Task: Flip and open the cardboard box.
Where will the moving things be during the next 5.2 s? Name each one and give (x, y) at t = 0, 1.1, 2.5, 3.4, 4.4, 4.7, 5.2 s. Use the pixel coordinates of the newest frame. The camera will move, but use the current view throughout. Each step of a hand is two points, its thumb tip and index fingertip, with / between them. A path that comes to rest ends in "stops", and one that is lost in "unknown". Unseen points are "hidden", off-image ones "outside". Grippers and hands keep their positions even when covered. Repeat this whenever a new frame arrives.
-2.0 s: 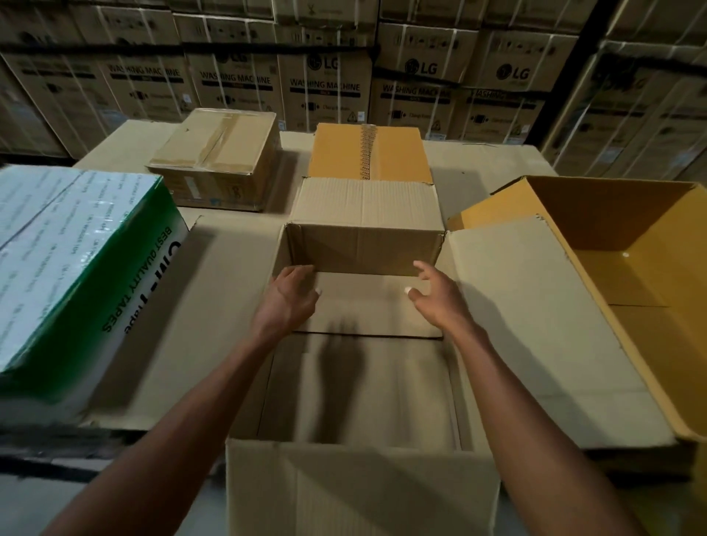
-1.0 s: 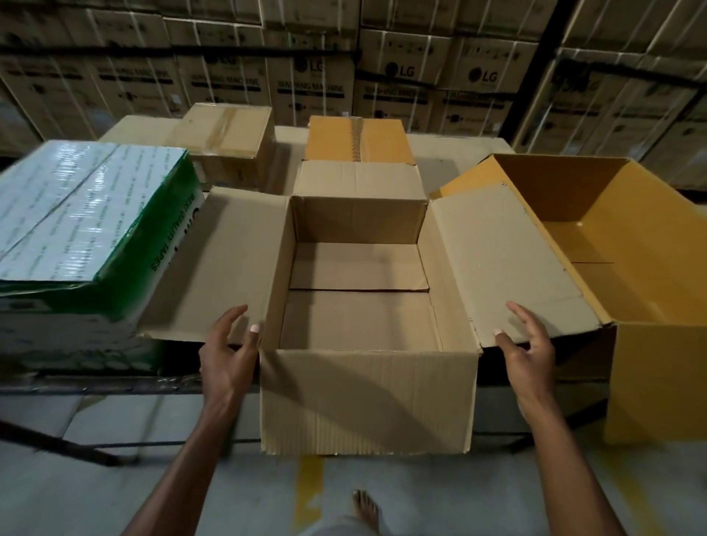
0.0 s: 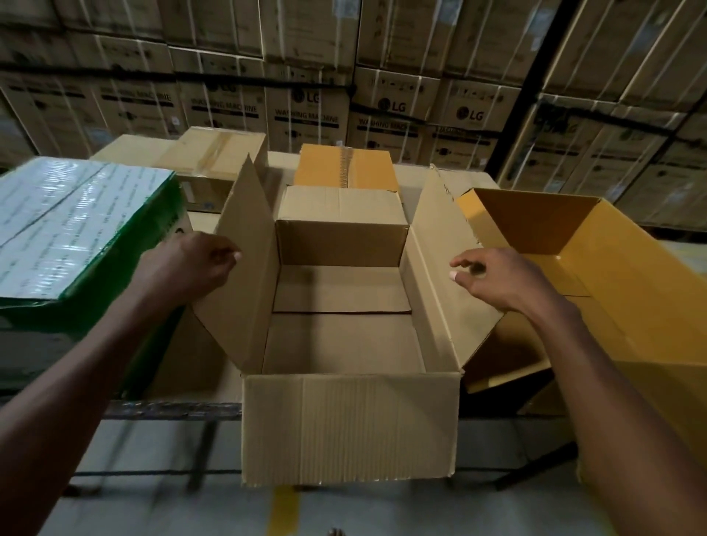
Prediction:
plain brown open cardboard box: (345, 312) (346, 309) (602, 221) (674, 225) (598, 247) (576, 276) (562, 292)
left hand: (242, 252)/(240, 247) (256, 222)/(255, 228) outside outside (612, 131)/(611, 130) (569, 185)/(565, 187) (541, 220)/(538, 222)
right hand: (452, 272)/(451, 258) (457, 233)/(464, 248) outside outside outside outside (698, 227)/outside

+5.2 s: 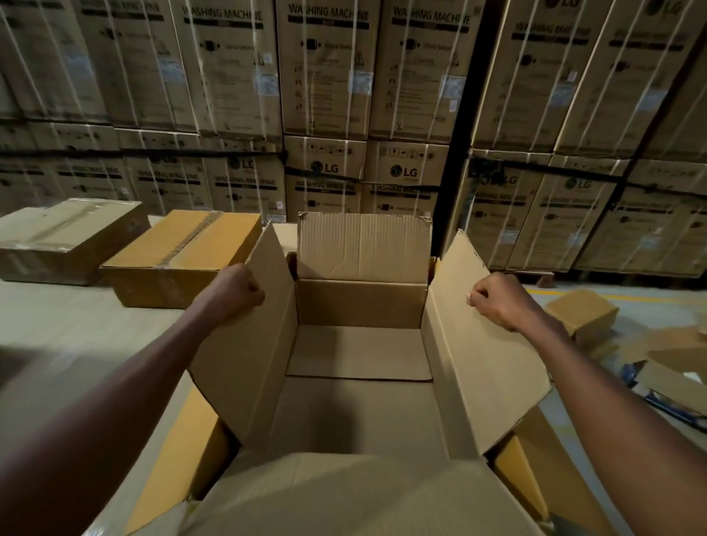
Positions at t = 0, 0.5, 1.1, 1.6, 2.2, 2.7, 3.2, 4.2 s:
left hand: (261, 296)/(258, 299) (267, 295)/(267, 303) (263, 291)/(258, 285) (255, 331)/(250, 333) (110, 530)/(132, 530) outside outside (103, 283)/(109, 277)
right hand: (472, 298)/(490, 310) (470, 299)/(492, 319) (483, 302)/(485, 317) (508, 337)/(498, 342) (354, 516)/(334, 496) outside (8, 479)/(27, 471) (188, 287)/(212, 283)

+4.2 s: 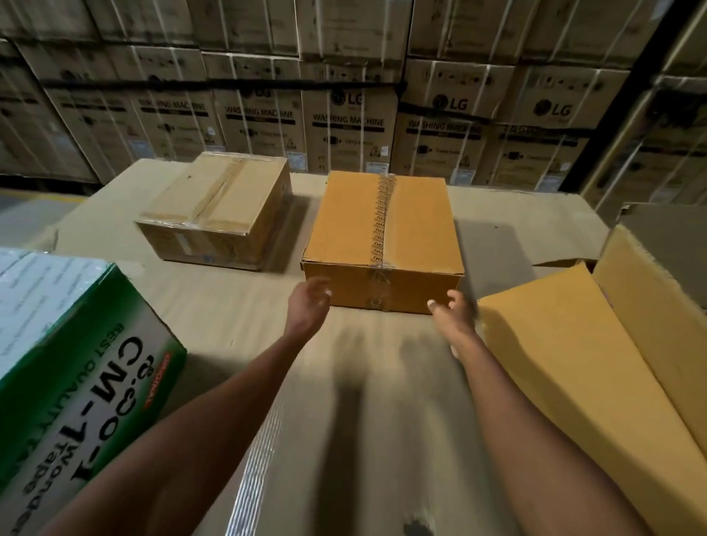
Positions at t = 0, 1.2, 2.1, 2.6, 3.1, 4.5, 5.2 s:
orange cardboard box with printed tape: (382, 238) (358, 332) (336, 515) outside outside (327, 491) outside
left hand: (330, 293)/(328, 282) (275, 406)/(260, 375) outside outside outside outside/(165, 524) outside/(307, 522)
right hand: (431, 300)/(450, 291) (420, 427)/(460, 398) outside outside outside outside outside

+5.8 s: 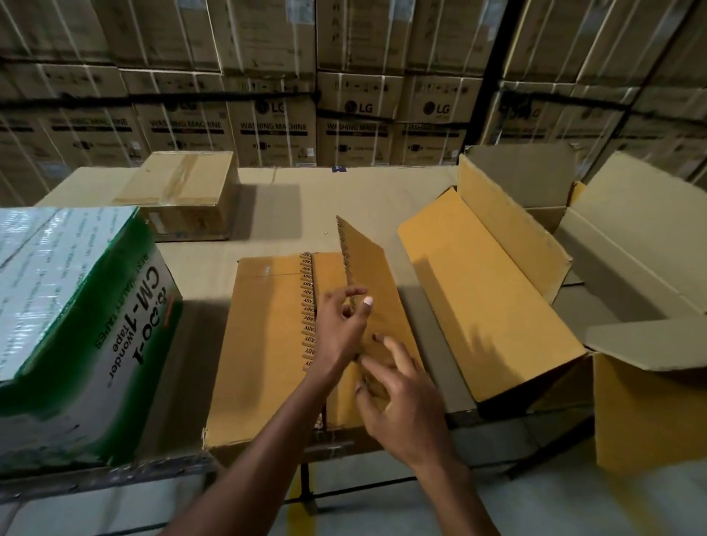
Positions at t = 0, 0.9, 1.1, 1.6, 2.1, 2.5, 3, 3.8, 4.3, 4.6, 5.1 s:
orange cardboard box with printed tape: (315, 343) (328, 346) (319, 349) (310, 349) (306, 362) (310, 354) (311, 344) (317, 353) (321, 379) (319, 371) (320, 357)
left hand: (369, 293)/(368, 286) (429, 377)/(425, 356) (384, 377)/(383, 356) (319, 380)/(318, 356) (180, 365)/(173, 347) (156, 411)/(124, 400) (263, 350)/(252, 332) (247, 308)/(266, 331) (278, 476)/(284, 467) (293, 467)/(288, 472) (303, 362)/(294, 335)
right hand: (358, 381)/(356, 352) (446, 380)/(462, 356) (382, 352)/(382, 334) (303, 318)/(297, 323) (179, 351)/(190, 309) (166, 413)/(178, 362) (321, 339)/(325, 317) (358, 312)/(350, 309) (385, 493)/(368, 461) (357, 476)/(360, 467) (329, 361)/(333, 326)

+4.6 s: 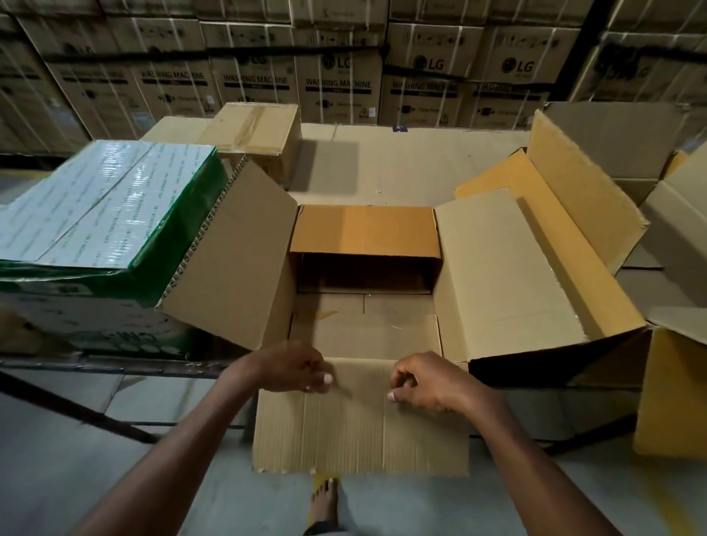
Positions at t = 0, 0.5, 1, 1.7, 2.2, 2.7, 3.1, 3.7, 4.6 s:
left hand: (332, 378)/(328, 383) (348, 301)/(342, 277) (340, 237)/(322, 203) (339, 230)/(336, 199) (320, 262)/(317, 260) (279, 328)/(267, 313) (267, 339)/(257, 324) (260, 278)/(258, 261) (279, 230)/(273, 237)
right hand: (387, 396)/(391, 391) (372, 303)/(379, 273) (379, 249)/(392, 206) (375, 231)/(379, 198) (416, 278)/(425, 253) (478, 355)/(484, 327) (487, 355)/(494, 323) (499, 287)/(495, 260) (460, 228)/(468, 244)

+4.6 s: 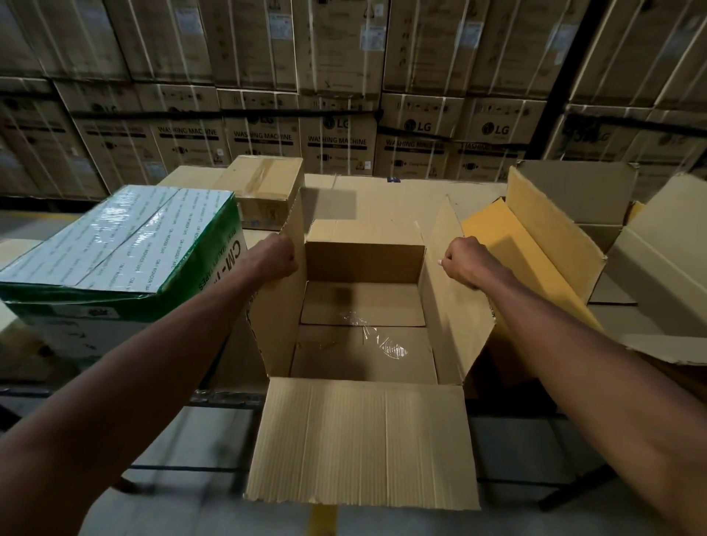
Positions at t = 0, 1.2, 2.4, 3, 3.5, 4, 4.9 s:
orange cardboard box with printed tape: (365, 323) (426, 221) outside (673, 229) (626, 248) (599, 279) (585, 295)
left hand: (290, 262)/(285, 268) (275, 22)/(256, 41) outside outside (684, 156)/outside (620, 210)/(636, 210) (569, 230)/(564, 233)
right hand: (449, 262)/(457, 276) outside outside outside outside outside outside

